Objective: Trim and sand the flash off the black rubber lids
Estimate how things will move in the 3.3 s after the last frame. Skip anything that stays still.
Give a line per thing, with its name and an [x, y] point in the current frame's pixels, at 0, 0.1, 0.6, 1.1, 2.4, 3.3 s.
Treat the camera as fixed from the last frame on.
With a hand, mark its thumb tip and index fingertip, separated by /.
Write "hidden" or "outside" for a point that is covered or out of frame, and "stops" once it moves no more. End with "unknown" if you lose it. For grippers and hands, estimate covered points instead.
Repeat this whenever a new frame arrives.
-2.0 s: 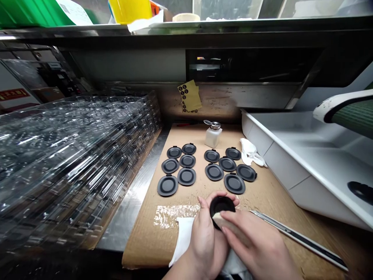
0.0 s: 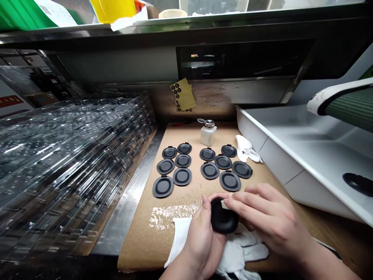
black rubber lid: [224, 216] [224, 216] [220, 214] [218, 211] [238, 229] [235, 226]
cream sanding sponge: [225, 205] [225, 204] [263, 188] [280, 199] stops
metal utility knife: [328, 248] [328, 248] [328, 248] [263, 222] [275, 225] [289, 211]
left hand: [206, 197]/[226, 197] [206, 197]/[226, 197] [201, 195]/[220, 195] [198, 196]/[216, 191] [265, 249]/[254, 213] [259, 244]/[247, 211]
right hand: [240, 213]/[225, 202] [241, 212]/[227, 201] [271, 203]/[261, 187] [265, 229]/[264, 215] [289, 237]/[274, 224] [288, 226]/[276, 215]

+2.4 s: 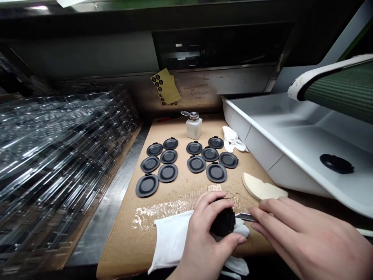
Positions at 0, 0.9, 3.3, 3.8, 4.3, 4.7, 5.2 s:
black rubber lid: [223, 222] [219, 219] hidden hidden [195, 203] [189, 195] [189, 195]
metal utility knife: [247, 217] [261, 201] hidden hidden hidden hidden hidden
white wiping cloth: [233, 140] [233, 140] [211, 147] [203, 168] [195, 188] [207, 122] [192, 121]
right hand: [267, 224]/[254, 213] [267, 213]/[257, 203] [217, 116]/[211, 123] unknown

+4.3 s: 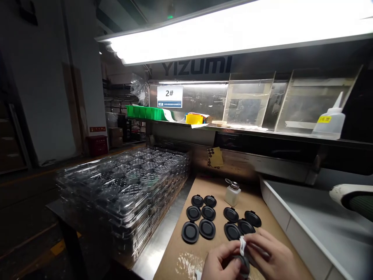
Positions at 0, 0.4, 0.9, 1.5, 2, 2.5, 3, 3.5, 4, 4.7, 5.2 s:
white wiping cloth: [243, 247] [250, 192] [235, 185] [193, 215] [193, 221] [206, 220] [208, 206] [199, 203] [199, 198] [207, 188] [212, 194]
left hand: [246, 259]/[246, 245] [190, 229]/[194, 223] [193, 245]/[193, 217] [194, 244]/[192, 217] [194, 246]/[191, 219] [195, 247]/[197, 221] [197, 218]/[196, 207] [199, 213]/[196, 205] [199, 213]/[195, 205] [199, 202]/[196, 197] [212, 208]/[209, 201]
right hand: [244, 245]/[242, 248] [243, 180]/[246, 182] [235, 183]/[238, 183] [197, 213]/[201, 212] [198, 222]/[201, 220] [207, 223]/[211, 220] [210, 206]/[213, 203] [201, 206]/[205, 202] [200, 202]/[204, 198] [207, 194]/[210, 190] [211, 199]/[214, 195]

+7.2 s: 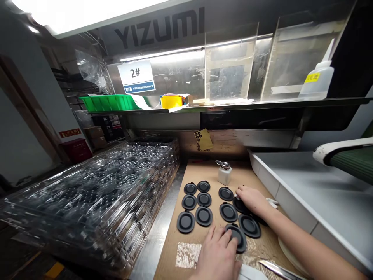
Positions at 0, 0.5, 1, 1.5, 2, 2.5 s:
white wiping cloth: [239, 196] [230, 221] [245, 214] [250, 208] [265, 208] [259, 193]
left hand: [246, 268]/[241, 241] [246, 271]/[238, 240] [245, 272]/[239, 242] [268, 264]/[257, 238] stops
right hand: [236, 198]/[238, 194] [231, 229]/[234, 225] [246, 215]/[249, 212] [252, 212]/[255, 209] [262, 213]/[266, 209] [254, 195]/[257, 191]

